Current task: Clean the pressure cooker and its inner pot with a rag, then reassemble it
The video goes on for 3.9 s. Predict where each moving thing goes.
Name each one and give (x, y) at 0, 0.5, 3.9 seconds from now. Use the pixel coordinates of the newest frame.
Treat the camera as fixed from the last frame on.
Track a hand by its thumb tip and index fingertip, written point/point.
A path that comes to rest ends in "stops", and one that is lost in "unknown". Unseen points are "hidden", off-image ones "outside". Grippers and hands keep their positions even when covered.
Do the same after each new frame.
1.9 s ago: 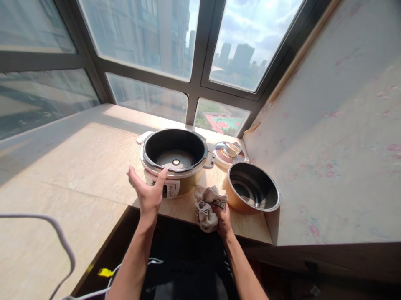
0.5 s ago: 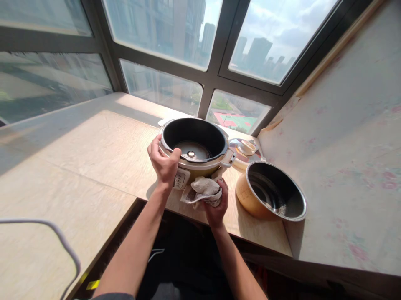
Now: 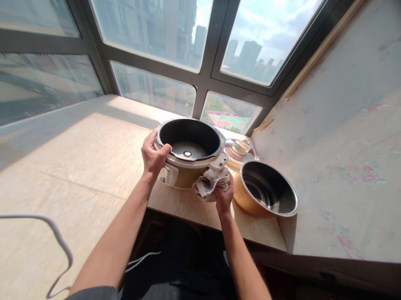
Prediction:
gold pressure cooker body: (189, 152) (187, 153) (170, 159)
left hand: (169, 146)/(158, 128) (166, 142)/(161, 126) (131, 156)/(140, 140)
right hand: (214, 182)/(224, 170) (214, 185)/(223, 173) (210, 166)/(212, 162)

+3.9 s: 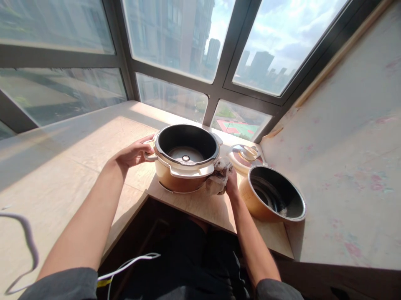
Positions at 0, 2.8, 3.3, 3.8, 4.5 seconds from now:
beige patterned rag: (218, 178) (194, 201) (213, 202) (215, 202) (196, 196)
left hand: (155, 152)/(161, 140) (188, 162)/(170, 153) unknown
right hand: (219, 167)/(220, 164) (198, 200)/(200, 187) (223, 193)/(218, 188) (224, 193)/(219, 189) (196, 198)/(207, 183)

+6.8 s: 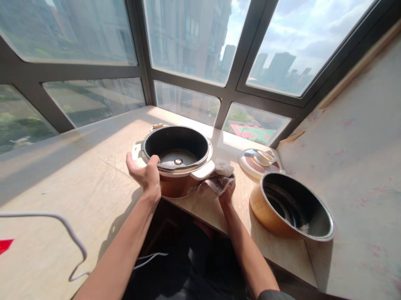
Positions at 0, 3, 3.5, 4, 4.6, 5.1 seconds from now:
gold pressure cooker body: (176, 160) (180, 148) (179, 146) (177, 141) stops
beige patterned rag: (219, 178) hidden (233, 130) (193, 133) (171, 145) (196, 141)
left hand: (157, 158)/(130, 151) (157, 137)/(160, 132) (156, 135)/(162, 129) (156, 134)/(162, 126) stops

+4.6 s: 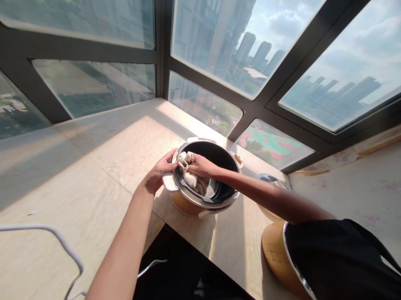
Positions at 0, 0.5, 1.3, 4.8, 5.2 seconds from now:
gold pressure cooker body: (204, 177) (204, 176) (207, 176) (210, 186) (210, 186)
beige patterned rag: (192, 173) (218, 168) (204, 157) (272, 183) (289, 197)
left hand: (181, 163)/(184, 149) (181, 162)/(183, 149) (181, 163)/(182, 149) (183, 158)/(168, 150) (242, 205)/(245, 184)
right hand: (185, 167)/(182, 163) (208, 172)/(211, 174) (199, 154)/(196, 155) (272, 168)/(272, 172) (294, 181)/(291, 186)

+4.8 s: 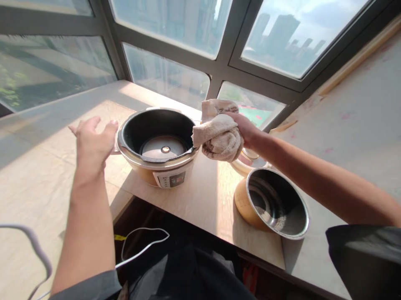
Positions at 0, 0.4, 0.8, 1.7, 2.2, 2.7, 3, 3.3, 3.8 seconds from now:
beige patterned rag: (218, 132) (231, 139) (234, 174) (185, 203) (199, 188) (210, 179) (213, 178) stops
left hand: (116, 120)/(100, 116) (165, 147)/(156, 120) (235, 202)/(211, 156) (185, 214)/(176, 187) (202, 200)/(198, 181) (216, 190)/(210, 174) (220, 190)/(213, 173) (219, 190)/(213, 173) (221, 189)/(206, 170)
right hand: (214, 115)/(216, 120) (232, 120)/(230, 127) (239, 165)/(239, 162) (200, 213)/(196, 201) (205, 212)/(210, 198) (224, 213)/(223, 208) (227, 213)/(222, 210) (225, 206)/(221, 216) (221, 210)/(222, 204)

